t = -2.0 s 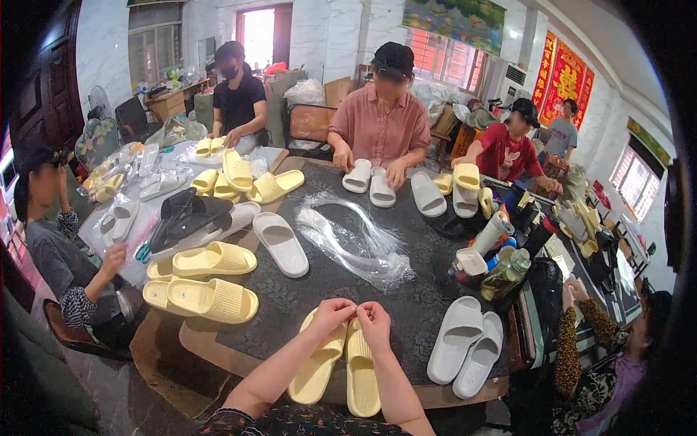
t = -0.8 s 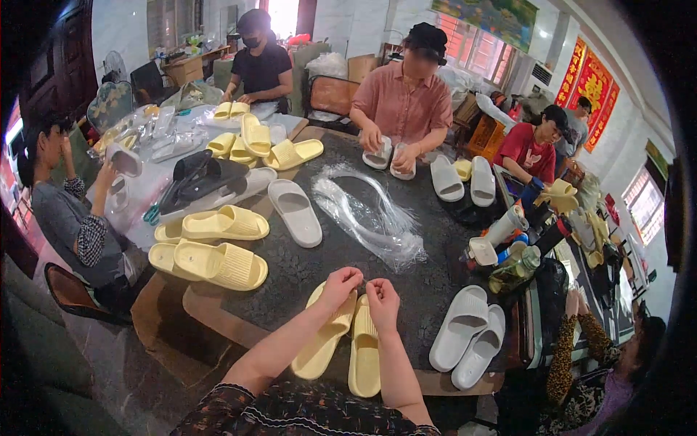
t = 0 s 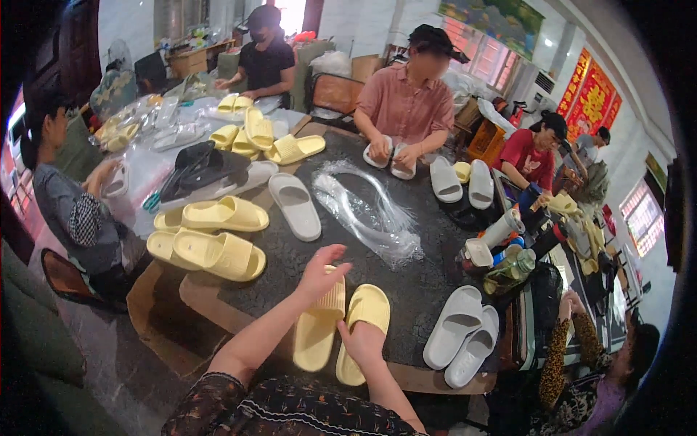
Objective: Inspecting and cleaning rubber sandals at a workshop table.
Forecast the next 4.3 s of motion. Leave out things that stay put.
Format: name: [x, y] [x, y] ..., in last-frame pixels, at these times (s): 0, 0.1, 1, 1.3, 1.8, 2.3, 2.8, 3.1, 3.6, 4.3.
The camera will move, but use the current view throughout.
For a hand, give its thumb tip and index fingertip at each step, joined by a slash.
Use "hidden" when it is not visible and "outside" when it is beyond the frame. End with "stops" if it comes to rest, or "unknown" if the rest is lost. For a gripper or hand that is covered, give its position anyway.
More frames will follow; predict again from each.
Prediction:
yellow rubber sandal: [318, 322] [328, 318] [422, 318] [477, 324] [485, 315] stops
yellow rubber sandal: [363, 330] [366, 331] [453, 325] [507, 330] [504, 315] stops
yellow rubber sandal: [225, 215] [225, 215] [234, 212] [260, 233] [319, 293] [325, 313] [321, 317] stops
yellow rubber sandal: [219, 254] [219, 254] [235, 250] [274, 265] [350, 312] [360, 319] [362, 320] [361, 325] stops
thin clear plastic tie: hidden hidden hidden hidden hidden hidden hidden [351, 262] [368, 269] [366, 276]
left hand: [348, 265]/[343, 249] [317, 261]/[315, 240] [232, 232]/[229, 222] [254, 246]/[252, 245] [331, 297]/[327, 301] [328, 286]/[327, 278] [347, 279]/[347, 277] [347, 255]/[347, 257] [363, 273]/[364, 268] [362, 278]/[362, 275]
right hand: [339, 323]/[355, 336] [344, 323]/[355, 334] [422, 331]/[427, 338] [489, 322]/[493, 330] [370, 333]/[397, 300] [377, 323]/[383, 303] [380, 321]/[387, 307] [378, 324]/[387, 311] [368, 274]/[373, 268] [369, 280]/[372, 279]

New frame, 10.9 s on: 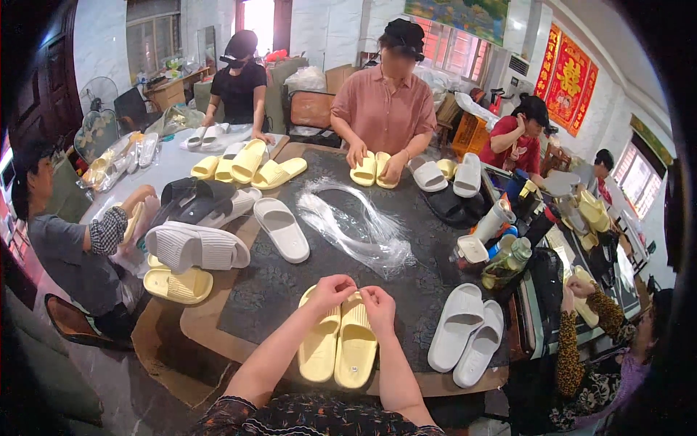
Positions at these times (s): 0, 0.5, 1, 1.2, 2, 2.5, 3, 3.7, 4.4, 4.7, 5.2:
yellow rubber sandal: [318, 338] [318, 338] [318, 338] [320, 342] [318, 339] [390, 343] [480, 311] stops
yellow rubber sandal: [356, 340] [356, 340] [358, 337] [359, 332] [359, 332] [433, 327] [510, 314] [504, 326] stops
grey rubber sandal: [179, 245] [179, 245] [179, 245] [179, 245] [181, 242] [207, 248] [308, 352] [304, 343] [320, 342] [315, 327] [315, 327]
grey rubber sandal: [215, 247] [215, 247] [215, 247] [215, 247] [214, 247] [240, 274] [346, 325] [354, 318] [391, 339] [362, 336] [362, 335]
thin clear plastic tie: [358, 289] [355, 279] [345, 276] [346, 277] hidden hidden hidden hidden hidden hidden hidden
left hand: [355, 288]/[354, 286] [343, 273]/[342, 273] [336, 268]/[337, 269] [336, 272]/[337, 273] [180, 260]/[157, 247] [195, 257]/[181, 240] [333, 313]/[340, 286] [334, 351]/[311, 321] [313, 335]/[332, 320] [332, 319]/[347, 310] [334, 321]/[349, 310]
right hand: [364, 292]/[365, 292] [371, 289]/[374, 288] [339, 342]/[355, 339] [335, 331]/[354, 333] [338, 334]/[351, 337] [415, 350]/[419, 343] [500, 309]/[503, 319] [343, 334]/[353, 307] [406, 328]/[398, 316] [358, 327]/[351, 316] [405, 278]/[411, 276]

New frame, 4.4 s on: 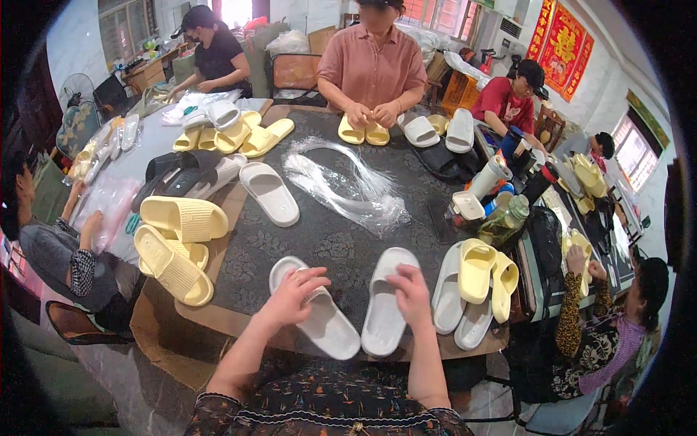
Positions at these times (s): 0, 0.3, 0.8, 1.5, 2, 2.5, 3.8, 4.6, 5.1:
grey rubber sandal: [316, 308] [309, 294] [310, 294] [310, 293] [309, 293] [309, 294] [311, 293] stops
grey rubber sandal: [389, 301] [359, 299] stops
thin clear plastic tie: hidden hidden hidden [379, 233] [411, 240] [480, 280] [323, 311] [315, 282] [327, 276]
left hand: [308, 302]/[326, 285] [326, 283]/[341, 273] [328, 285]/[343, 272] [328, 284]/[343, 272] [327, 285]/[342, 272] [326, 285]/[341, 272] [307, 282]/[309, 280] [311, 253]/[302, 255] [334, 255]/[324, 257]
right hand: [403, 289]/[395, 276] [354, 290]/[346, 279] [399, 237]/[405, 234] [379, 238]/[384, 241] [420, 242]/[417, 244] [510, 278]/[504, 275] [333, 334]/[339, 335] [318, 296]/[327, 300] [323, 289]/[330, 294]

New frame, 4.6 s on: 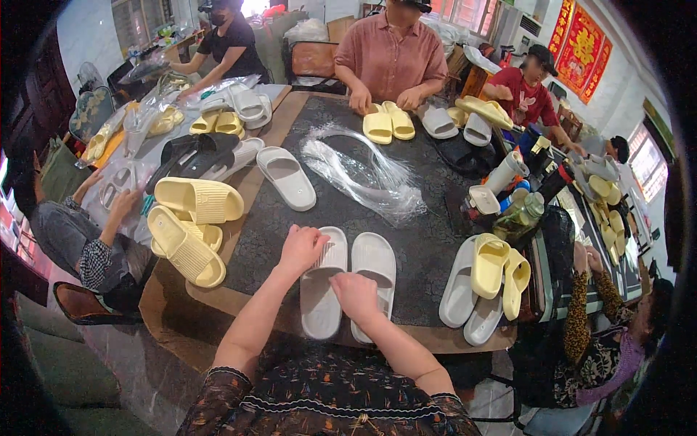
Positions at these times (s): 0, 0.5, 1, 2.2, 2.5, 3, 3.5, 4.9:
thin clear plastic tie: [330, 267] [342, 262] [366, 262] [363, 262] [362, 268] [360, 264] [358, 236] [355, 235]
left hand: [327, 238]/[318, 240] [350, 241]/[339, 243] [339, 230]/[340, 231] [369, 244]/[367, 242] [372, 253]/[370, 250] [366, 245]/[366, 242] [353, 228]/[355, 226] [350, 229]/[350, 226]
right hand: [332, 281]/[341, 286] [337, 275]/[343, 280] [394, 292]/[395, 292] [361, 283]/[361, 291] [362, 280]/[363, 278] [366, 283]/[364, 282] [362, 245]/[367, 238] [360, 239]/[361, 238]

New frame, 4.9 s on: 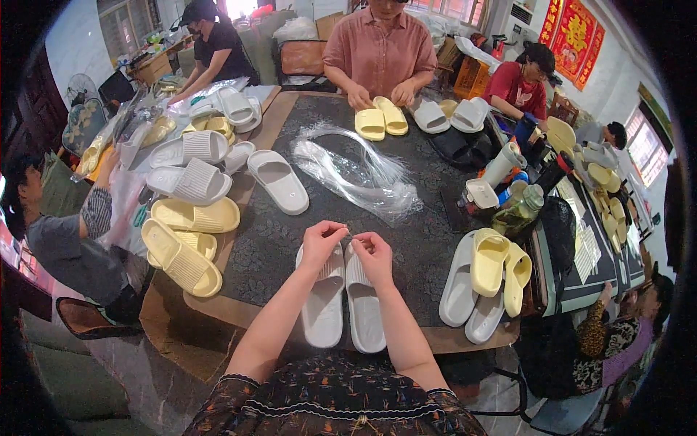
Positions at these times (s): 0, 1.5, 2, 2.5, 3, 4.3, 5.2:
left hand: [344, 231]/[344, 228] [350, 237]/[349, 235] [349, 237]/[350, 239] stops

